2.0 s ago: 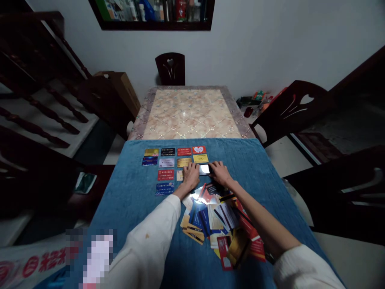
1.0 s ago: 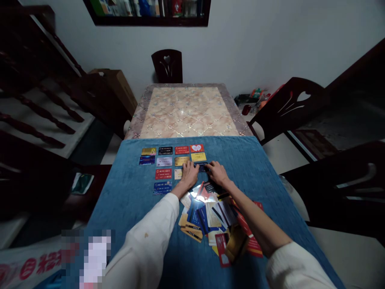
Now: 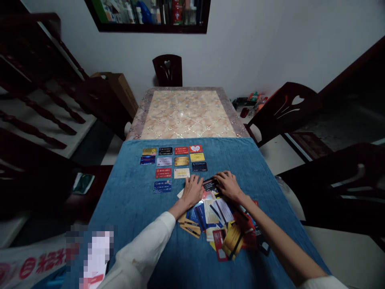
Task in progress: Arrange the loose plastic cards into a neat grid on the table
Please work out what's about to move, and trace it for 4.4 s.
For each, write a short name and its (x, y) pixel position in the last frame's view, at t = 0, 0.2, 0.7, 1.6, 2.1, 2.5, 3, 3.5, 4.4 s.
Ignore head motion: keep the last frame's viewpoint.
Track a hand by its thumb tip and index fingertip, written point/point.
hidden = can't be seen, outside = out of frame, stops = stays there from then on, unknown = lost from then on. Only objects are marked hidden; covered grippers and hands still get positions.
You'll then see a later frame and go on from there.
black card with white text: (210, 185) (210, 185) (210, 185) (210, 187) (209, 187) (207, 184) (205, 187) (203, 186) (200, 189)
left hand: (204, 188)/(204, 180) (209, 192)/(205, 180) (209, 191)/(205, 183) (207, 191)/(205, 189) (203, 186)/(203, 187) (199, 186)/(203, 187) (199, 184)/(202, 182) (194, 184)/(197, 184) (190, 190)/(194, 186)
right hand: (219, 185)/(213, 177) (218, 188)/(211, 177) (218, 190)/(210, 180) (214, 193)/(209, 183) (217, 185)/(213, 185) (214, 180)/(210, 180) (209, 184)/(203, 181) (212, 192)/(207, 186) (211, 191)/(204, 184)

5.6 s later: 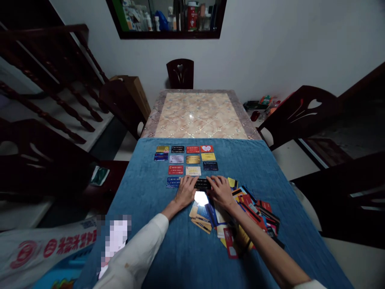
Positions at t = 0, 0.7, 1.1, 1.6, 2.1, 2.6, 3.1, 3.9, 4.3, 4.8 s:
black card with white text: (202, 185) (189, 172) (183, 160) (178, 151) stops
left hand: (195, 189)/(200, 177) (182, 178)/(187, 166) (176, 166)/(180, 156) (173, 156)/(176, 148) (173, 153)/(176, 148) (173, 153)/(175, 148) (172, 154)/(175, 148) (194, 174)/(198, 171) (207, 196)/(213, 191) (207, 197)/(212, 194)
right hand: (210, 189)/(206, 178) (196, 177)/(193, 166) (189, 165)/(186, 155) (184, 155)/(182, 147) (183, 153)/(181, 147) (183, 153)/(182, 148) (183, 153)/(182, 148) (202, 170)/(198, 167) (220, 188)/(213, 183) (223, 193)/(214, 186)

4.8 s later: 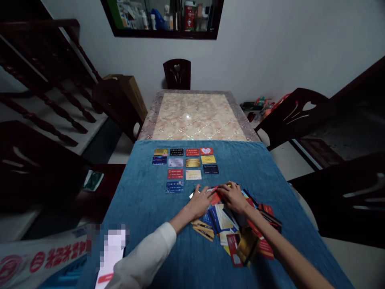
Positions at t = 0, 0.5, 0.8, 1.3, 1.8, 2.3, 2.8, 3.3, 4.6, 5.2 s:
red card with text: (216, 197) (215, 196) (214, 197) (215, 198) (214, 195) (212, 193) (212, 192) (215, 194) (209, 200) (205, 199)
left hand: (209, 203)/(214, 199) (213, 205)/(210, 196) (212, 204)/(210, 197) (212, 204)/(210, 201) (208, 197)/(209, 199) (203, 194)/(208, 194) (202, 193)/(206, 191) (205, 195)/(209, 196) (200, 198)/(204, 198) (195, 199)/(198, 197)
right hand: (225, 197)/(215, 190) (223, 199)/(214, 190) (221, 200)/(214, 191) (221, 201)/(216, 196) (220, 194)/(217, 195) (221, 193)/(216, 190) (223, 192)/(217, 188) (222, 192)/(218, 191) (211, 205)/(211, 192) (211, 205)/(211, 194)

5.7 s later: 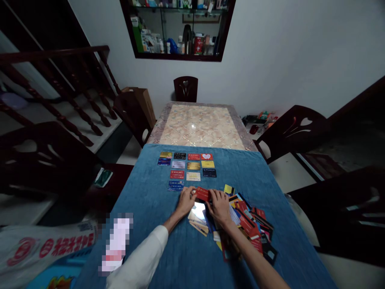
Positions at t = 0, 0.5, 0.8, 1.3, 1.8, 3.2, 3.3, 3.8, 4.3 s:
red card with text: (202, 194) (202, 190) (201, 187) (198, 177) (196, 167) (195, 157) stops
left hand: (194, 196)/(197, 190) (194, 193)/(198, 180) (194, 193)/(201, 181) (192, 183)/(197, 173) (192, 171)/(195, 165) (191, 159)/(193, 156) stops
right hand: (208, 200)/(209, 190) (210, 196)/(207, 185) (211, 194)/(205, 181) (206, 183)/(201, 173) (204, 173)/(200, 163) (201, 160)/(199, 156) stops

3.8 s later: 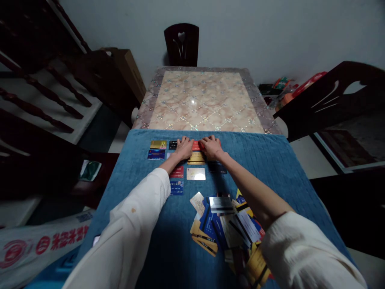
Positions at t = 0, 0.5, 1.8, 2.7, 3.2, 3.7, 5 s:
pale lavender card: hidden hidden hidden (241, 231) (246, 231) (252, 232) (245, 235)
left hand: (191, 150)/(194, 144) (191, 150)/(194, 145) (191, 163)/(197, 161) (217, 201)/(225, 194) (235, 229)/(245, 220) (238, 234)/(249, 226) (235, 239)/(239, 229)
right hand: (203, 149)/(199, 143) (202, 148)/(198, 144) (201, 163)/(199, 159) (228, 189)/(223, 184) (248, 220)/(242, 211) (251, 242)/(250, 227) (250, 244)/(244, 232)

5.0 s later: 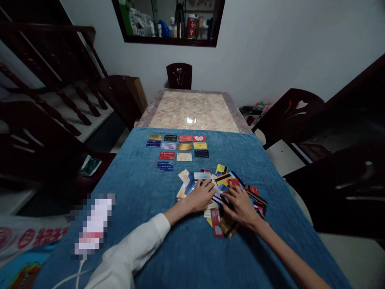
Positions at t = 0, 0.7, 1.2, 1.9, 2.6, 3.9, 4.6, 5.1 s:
pale lavender card: (219, 195) (218, 197) (221, 194) (221, 191) (220, 189) (181, 152) (170, 145) (169, 146)
left hand: (212, 202)/(215, 194) (210, 197)/(215, 195) (210, 194)/(219, 192) (211, 189)/(219, 185) (210, 185)/(218, 179) (175, 156)/(178, 148) (163, 149)/(166, 147) (162, 150)/(166, 148)
right hand: (223, 203)/(220, 196) (225, 199)/(221, 200) (232, 196)/(226, 193) (232, 193)/(229, 189) (227, 195)/(226, 183) (187, 156)/(186, 148) (176, 149)/(174, 147) (174, 151)/(174, 148)

